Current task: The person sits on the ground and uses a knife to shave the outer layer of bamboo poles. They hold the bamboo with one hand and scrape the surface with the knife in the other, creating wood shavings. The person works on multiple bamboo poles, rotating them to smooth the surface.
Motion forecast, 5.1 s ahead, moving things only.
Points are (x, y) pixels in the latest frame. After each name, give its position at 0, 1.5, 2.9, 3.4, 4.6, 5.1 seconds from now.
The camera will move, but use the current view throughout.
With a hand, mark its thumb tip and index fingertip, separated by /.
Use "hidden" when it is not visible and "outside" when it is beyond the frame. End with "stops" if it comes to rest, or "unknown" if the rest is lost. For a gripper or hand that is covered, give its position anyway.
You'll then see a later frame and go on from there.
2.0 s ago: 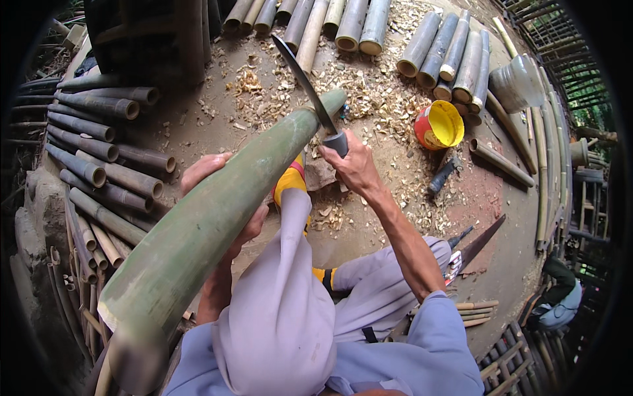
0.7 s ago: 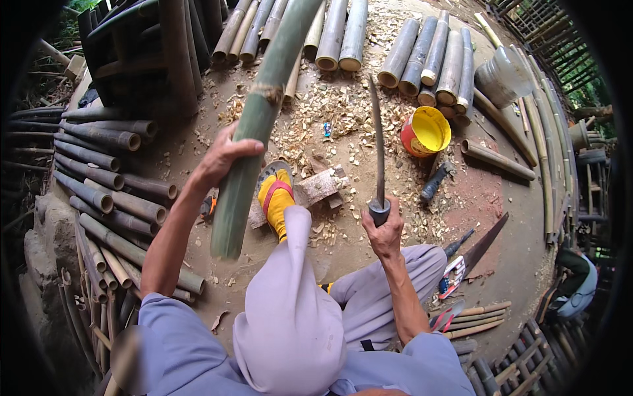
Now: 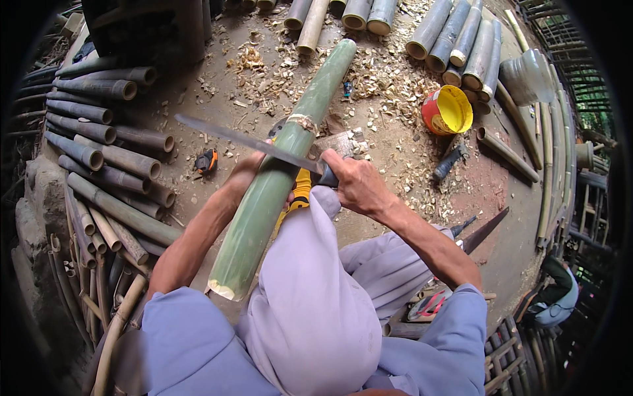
long knife with grey handle: (262, 148) (273, 125) (371, 182) stops
green bamboo pole: (282, 163) (291, 156) (472, 160) (491, 175) stops
grey-green bamboo pole: (124, 210) (124, 210) (124, 210) (124, 210) (130, 215) (200, 185)
left hand: (266, 137)/(295, 159) (282, 145)/(287, 153) (445, 160)/(455, 109) (242, 172)/(239, 160) (184, 199)/(190, 189) (196, 202)/(222, 184)
right hand: (325, 179)/(333, 164) (329, 157)/(342, 147) (397, 158)/(424, 153) (468, 171)/(476, 187) (355, 162)/(357, 151) (328, 143)/(335, 107)

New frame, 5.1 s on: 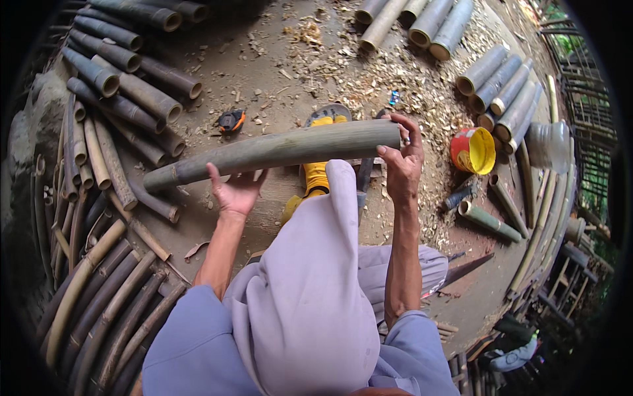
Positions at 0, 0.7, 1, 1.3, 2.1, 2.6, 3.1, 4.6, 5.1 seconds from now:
long knife with grey handle: (364, 173) (377, 162) (400, 155) (419, 143) (379, 139) (379, 144) (390, 138) (393, 135) (407, 127)
grey-green bamboo pole: (272, 150) (258, 110) (319, 101) (354, 90) (351, 79) (337, 87) (367, 89) (352, 93) (344, 95)
left hand: (212, 161)/(242, 150) (141, 96)/(171, 68) (208, 51)/(238, 32) (287, 32)/(295, 20) (293, 25)/(297, 9) (278, 41)/outside (283, 75)/(327, 4) (292, 61)/outside (289, 66)/outside
right hand: (379, 147)/(393, 116) (356, 205)/(369, 200) (371, 198)/(382, 193) (383, 187)/(399, 181) (365, 181)/(375, 179) (364, 184)/(373, 180) (374, 176)/(382, 177) (378, 178)/(391, 173) (383, 175)/(395, 173)

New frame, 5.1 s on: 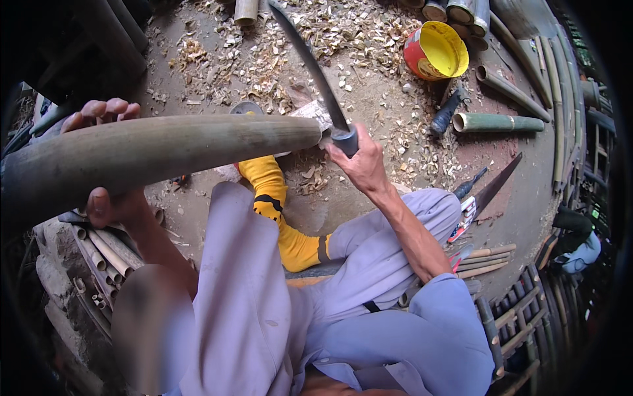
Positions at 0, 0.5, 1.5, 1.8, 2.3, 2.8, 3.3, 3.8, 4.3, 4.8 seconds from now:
long knife with grey handle: (319, 79) (321, 79) (349, 75) (310, 98) (309, 87) (320, 78) (346, 76) (366, 75) (335, 79) (377, 75)
grey-green bamboo pole: (165, 148) (162, 136) (165, 148) (156, 141) (154, 156) (162, 144) (161, 159) stops
left hand: (95, 196)/(78, 108) (80, 153)/(91, 110) (83, 211)/(68, 125) (78, 153)/(85, 118) (84, 187)/(70, 136) (73, 173)/(75, 136) (78, 205)/(68, 149) (72, 211)/(64, 163) (72, 233)/(62, 159) (64, 210)/(71, 161)

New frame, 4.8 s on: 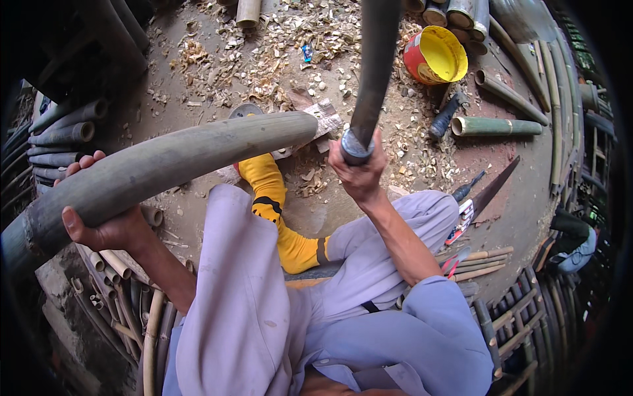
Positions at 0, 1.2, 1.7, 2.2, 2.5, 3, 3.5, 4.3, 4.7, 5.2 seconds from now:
long knife with grey handle: (374, 79) (383, 64) (398, 25) (346, 100) (367, 88) (366, 84) (381, 83) (317, 92) (313, 103) (314, 102)
grey-green bamboo pole: (161, 161) (278, 104) (237, 34) (124, 113) (153, 124) (164, 126) (166, 126) (161, 135) stops
left hand: (65, 215)/(71, 166) (233, 124)/(242, 114) (229, 78)/(185, 41) (109, 98)/(105, 75) (100, 134)/(103, 90) (103, 145)/(101, 84) (107, 159)/(101, 81) (96, 142)/(91, 107) (100, 160)/(93, 105) (87, 146)/(101, 108)
right hand: (324, 148)/(340, 136) (359, 134)/(362, 133) (358, 120)/(381, 80) (346, 165)/(358, 157) (335, 161)/(360, 139) (328, 143)/(343, 133) (329, 146)/(342, 134) (333, 151)/(347, 135) (330, 156)/(341, 142) (332, 157)/(341, 144)

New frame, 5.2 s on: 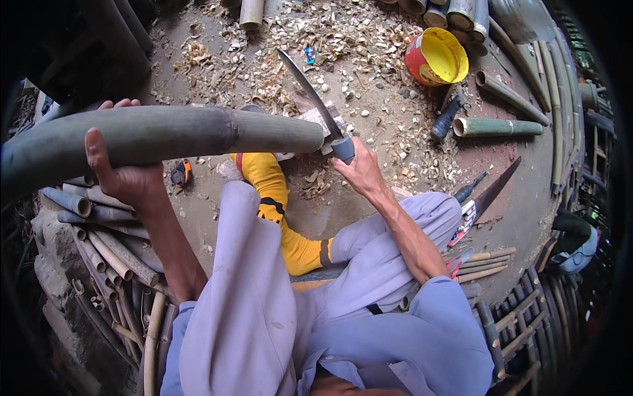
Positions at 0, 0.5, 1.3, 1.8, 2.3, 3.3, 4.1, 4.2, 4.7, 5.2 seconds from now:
long knife with grey handle: (318, 103) (320, 101) (322, 101) (310, 102) (318, 103) (316, 98) (308, 106) (312, 97) (322, 91) (337, 79)
grey-green bamboo pole: (168, 132) (171, 145) (171, 139) (164, 133) (167, 142) (171, 144) (169, 136) (166, 142) (167, 155) (167, 153)
left hand: (92, 141)/(107, 105) (99, 166)/(91, 121) (104, 197)/(85, 116) (95, 164)/(94, 108) (84, 163)/(91, 116) (83, 183)/(79, 132) (71, 160)/(85, 115) (66, 161)/(84, 123) (74, 205)/(63, 147) (80, 223)/(59, 143)

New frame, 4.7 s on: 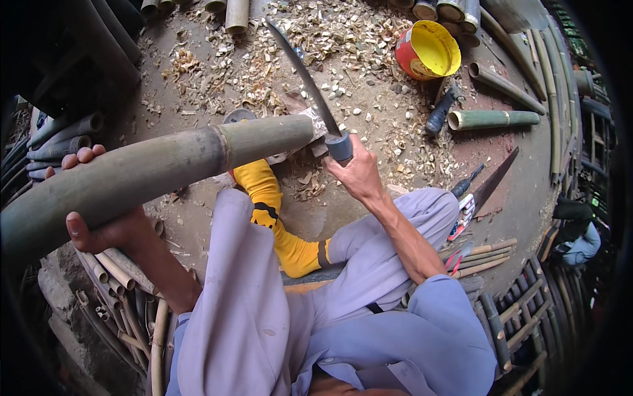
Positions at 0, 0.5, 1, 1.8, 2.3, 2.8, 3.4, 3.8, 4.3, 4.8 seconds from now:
long knife with grey handle: (314, 91) (327, 79) (336, 81) (325, 104) (418, 110) (350, 115) (285, 157) (256, 200) (264, 180) (303, 153)
grey-green bamboo pole: (158, 166) (158, 165) (158, 173) (156, 135) (311, 8) (281, 162) (296, 190) (295, 185) (295, 186) (290, 181)
left hand: (71, 222)/(57, 165) (77, 239)/(53, 162) (67, 231)/(59, 172) (72, 191)/(67, 92) (317, 108)/(297, 73) (272, 223)/(273, 190) (292, 277)/(280, 222) (284, 276)/(279, 227) (279, 270)/(289, 239) (268, 258)/(291, 237)
right hand: (330, 154)/(339, 141) (331, 150)/(342, 137) (329, 150)/(343, 138) (331, 162)/(340, 150) (376, 174)/(389, 170) (352, 191)/(371, 171) (339, 202)/(349, 189) (323, 221)/(334, 210) (326, 207)/(336, 196) (329, 196)/(338, 184)

